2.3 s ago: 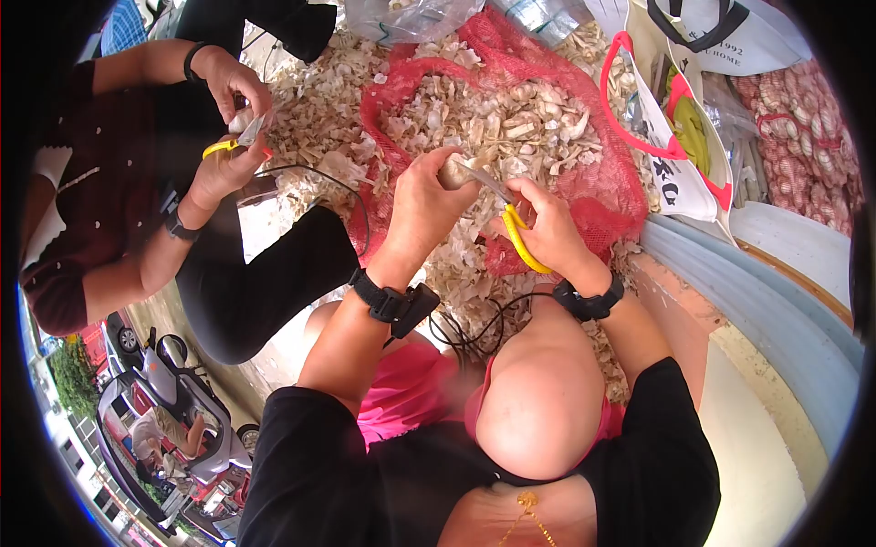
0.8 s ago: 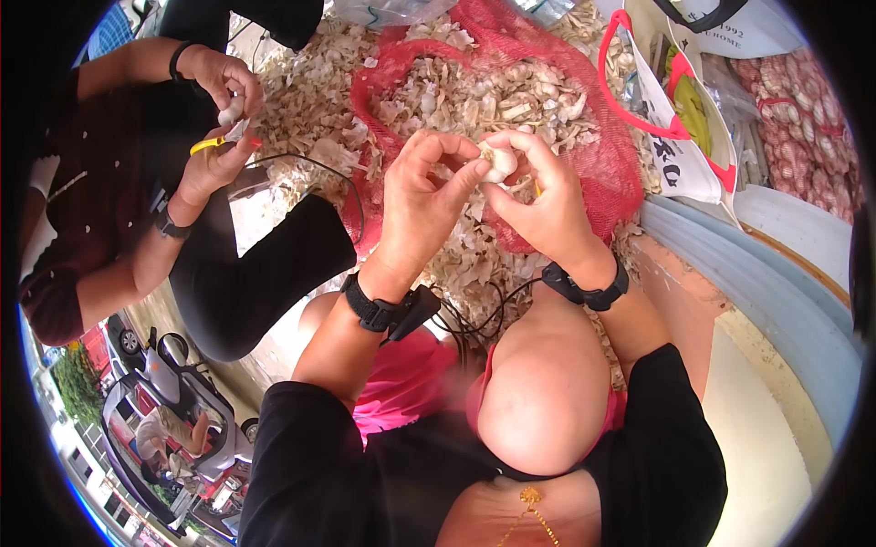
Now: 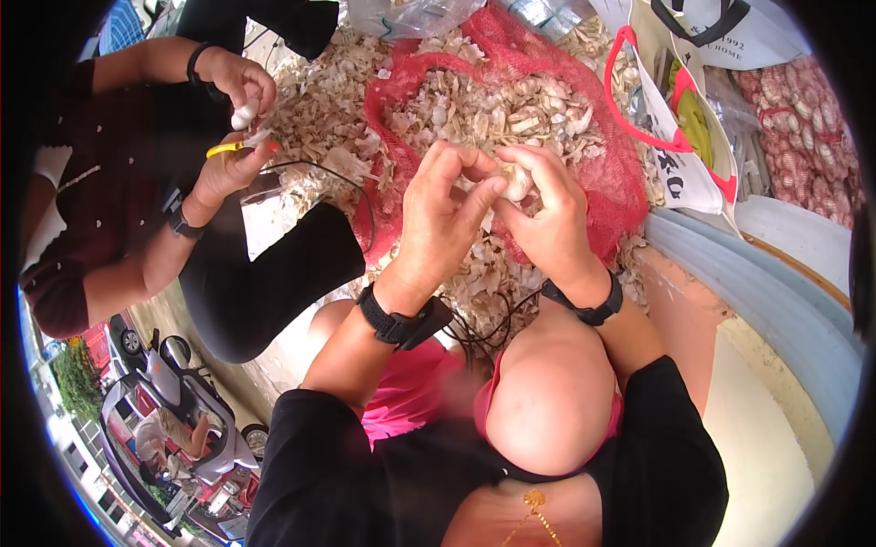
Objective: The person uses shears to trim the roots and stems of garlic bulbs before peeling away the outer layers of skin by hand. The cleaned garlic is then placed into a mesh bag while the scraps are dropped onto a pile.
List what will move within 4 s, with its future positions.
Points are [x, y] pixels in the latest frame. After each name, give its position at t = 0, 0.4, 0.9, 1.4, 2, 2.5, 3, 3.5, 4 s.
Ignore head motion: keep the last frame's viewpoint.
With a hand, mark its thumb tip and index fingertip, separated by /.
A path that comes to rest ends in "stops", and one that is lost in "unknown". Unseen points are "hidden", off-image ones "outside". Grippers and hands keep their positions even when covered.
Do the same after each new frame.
small white garlic bulb: [513, 182] [509, 191] [523, 168] [507, 178] [500, 173] [478, 159] [478, 172] [483, 174] [490, 160]
left hand: [498, 181]/[486, 172] [495, 184]/[482, 180] [467, 171]/[456, 169] [491, 182]/[486, 170] [463, 166]/[450, 161] [417, 139]/[412, 138] [454, 177]/[460, 159] [454, 166]/[451, 160] [463, 161]/[468, 165]
right hand: [494, 192]/[507, 152] [492, 198]/[505, 162] [503, 183]/[523, 152] [493, 194]/[508, 153] [500, 199]/[496, 151] [478, 177]/[475, 129] [478, 189]/[474, 147] [493, 175]/[481, 149] [514, 141]/[487, 139]

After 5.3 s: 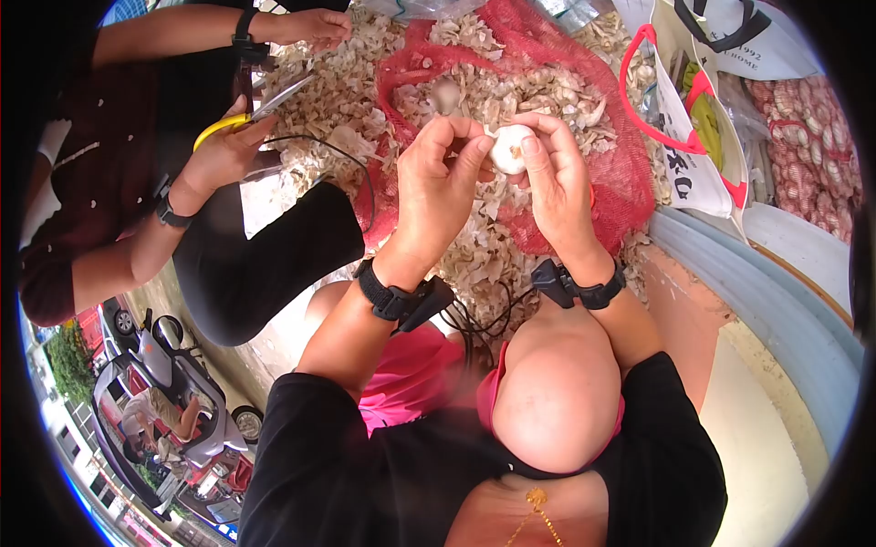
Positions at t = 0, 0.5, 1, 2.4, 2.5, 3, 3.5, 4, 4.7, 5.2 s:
small white garlic bulb: [512, 149] [515, 149] [522, 146] [505, 148] [505, 149] [499, 158] [498, 164] [503, 158] [498, 167] [507, 151]
left hand: [486, 143]/[480, 137] [499, 145]/[497, 146] [510, 152]/[503, 146] [480, 149]/[477, 147] [478, 150]/[477, 152] [476, 163]/[474, 150] [472, 163]/[474, 156] [483, 155]/[485, 142] [477, 164]/[477, 159] [483, 152]/[482, 152]
right hand: [533, 132]/[512, 122] [546, 129]/[512, 122] [559, 125]/[514, 114] [500, 169]/[506, 119] [503, 170]/[508, 121] [495, 180]/[494, 128] [506, 178]/[493, 132] [518, 170]/[505, 125] [503, 179]/[496, 138] [529, 153]/[515, 121]

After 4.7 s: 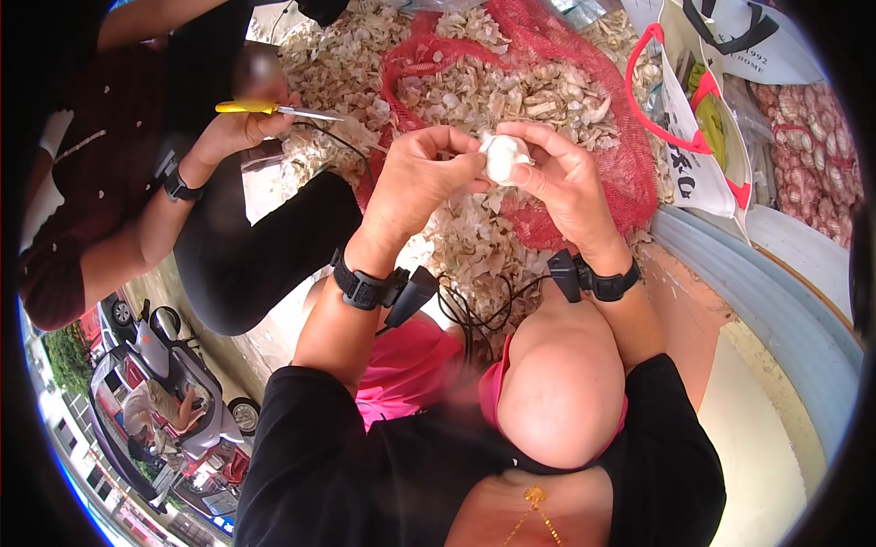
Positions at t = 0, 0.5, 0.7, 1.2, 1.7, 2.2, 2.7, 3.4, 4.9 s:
shears with yellow and orange handles: hidden hidden hidden hidden [577, 172] [563, 173] [581, 201] [565, 218] [566, 217]
small white garlic bulb: [505, 159] [514, 142] [515, 154] [500, 157] [543, 139] [506, 156] [512, 160] [506, 159] [496, 157]
left hand: [484, 155]/[483, 150] [491, 143]/[490, 143] [487, 151]/[490, 147] [482, 135]/[486, 138] [513, 149]/[510, 131] [524, 165]/[526, 139] [529, 186]/[531, 147] [525, 188]/[526, 159] [501, 174]/[513, 162]
right hand: [511, 170]/[504, 129] [537, 145]/[523, 112] [522, 157]/[518, 117] [499, 173]/[514, 103] [540, 158]/[554, 120] [575, 194]/[581, 170] [570, 220]/[580, 179] [550, 232]/[567, 188] [547, 230]/[568, 186]

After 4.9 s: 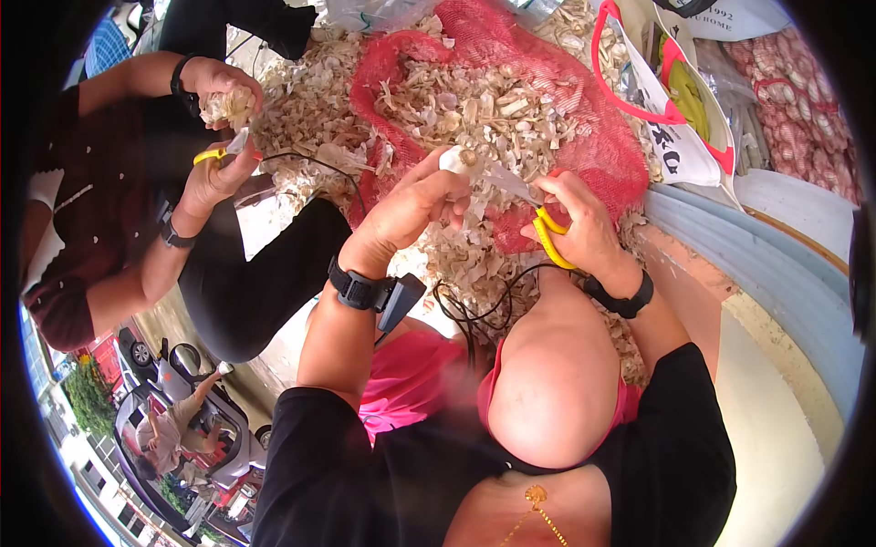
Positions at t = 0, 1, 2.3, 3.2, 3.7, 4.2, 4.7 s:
shears with yellow and orange handles: [539, 212] [562, 189] [555, 205] [512, 200] [515, 200] [574, 165] [574, 165]
small white garlic bulb: [460, 164] [450, 198] [442, 193] [451, 193] [457, 197] [447, 218] [398, 287]
large garlic bulb with tan skin: hidden hidden [442, 154] [447, 159] [460, 163] [460, 175] [509, 162]
left hand: [465, 180]/[479, 166] [462, 163]/[475, 168] [412, 136]/[457, 146] [412, 138]/[456, 155] [441, 143]/[472, 160] [436, 153]/[477, 183] [398, 266]/[400, 265]
right hand: [524, 227]/[538, 181] [583, 114]/[580, 91] [561, 210]/[561, 183] [501, 231]/[512, 175] [500, 207]/[510, 175] [475, 188]/[466, 143] [473, 171]/[467, 154]

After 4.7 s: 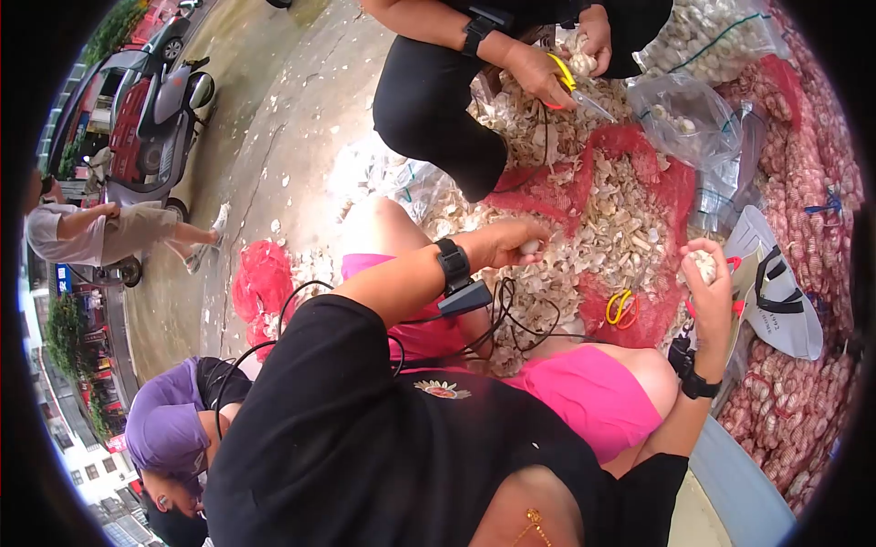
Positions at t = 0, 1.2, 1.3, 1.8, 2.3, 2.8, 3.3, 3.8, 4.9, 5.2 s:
large garlic bulb with tan skin: [701, 267] [567, 322] [577, 322] [586, 331] [605, 312] [601, 306] [620, 297] [603, 320] [622, 315] [613, 312]
left hand: [548, 236]/[546, 237] [554, 274]/[548, 289] [559, 278]/[560, 295] [574, 331]/[576, 323] [581, 294]/[575, 293] [589, 311]/[592, 298] [569, 321]/[568, 307] [584, 330]/[598, 317] [571, 334]/[575, 326] [596, 312]/[599, 299]
right hand: [691, 255]/[689, 248] [549, 340]/[568, 295] [558, 341]/[580, 293] [565, 344]/[589, 306] [589, 321]/[604, 292] [615, 311]/[611, 277] [640, 301]/[630, 279] [628, 307]/[602, 302] [645, 304]/[623, 304] [608, 327]/[619, 287]

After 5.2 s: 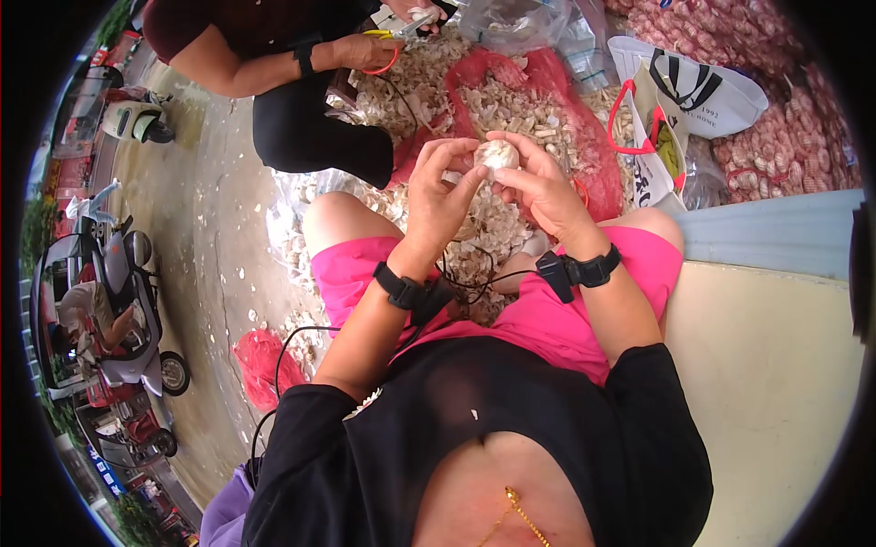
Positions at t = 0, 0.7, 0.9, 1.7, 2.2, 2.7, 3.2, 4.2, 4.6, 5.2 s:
large garlic bulb with tan skin: [497, 157] [494, 163] [494, 155] [516, 113] [495, 95] [512, 96] [505, 92] [511, 83] [509, 92] [517, 88]
left hand: [480, 165]/[475, 155] [471, 162]/[468, 165] [485, 181]/[482, 180] [497, 127]/[485, 118] [481, 91]/[470, 94] [528, 150]/[524, 152] [501, 107]/[486, 101] [494, 98]/[486, 83] [495, 104]/[491, 85] [503, 117]/[497, 108]
right hand: [499, 169]/[490, 139] [508, 153]/[488, 137] [506, 154]/[488, 132] [522, 100]/[503, 87] [514, 86]/[488, 89] [529, 88]/[509, 89] [517, 92]/[500, 84] [509, 95]/[515, 68] [501, 113]/[506, 72] [514, 99]/[510, 79]

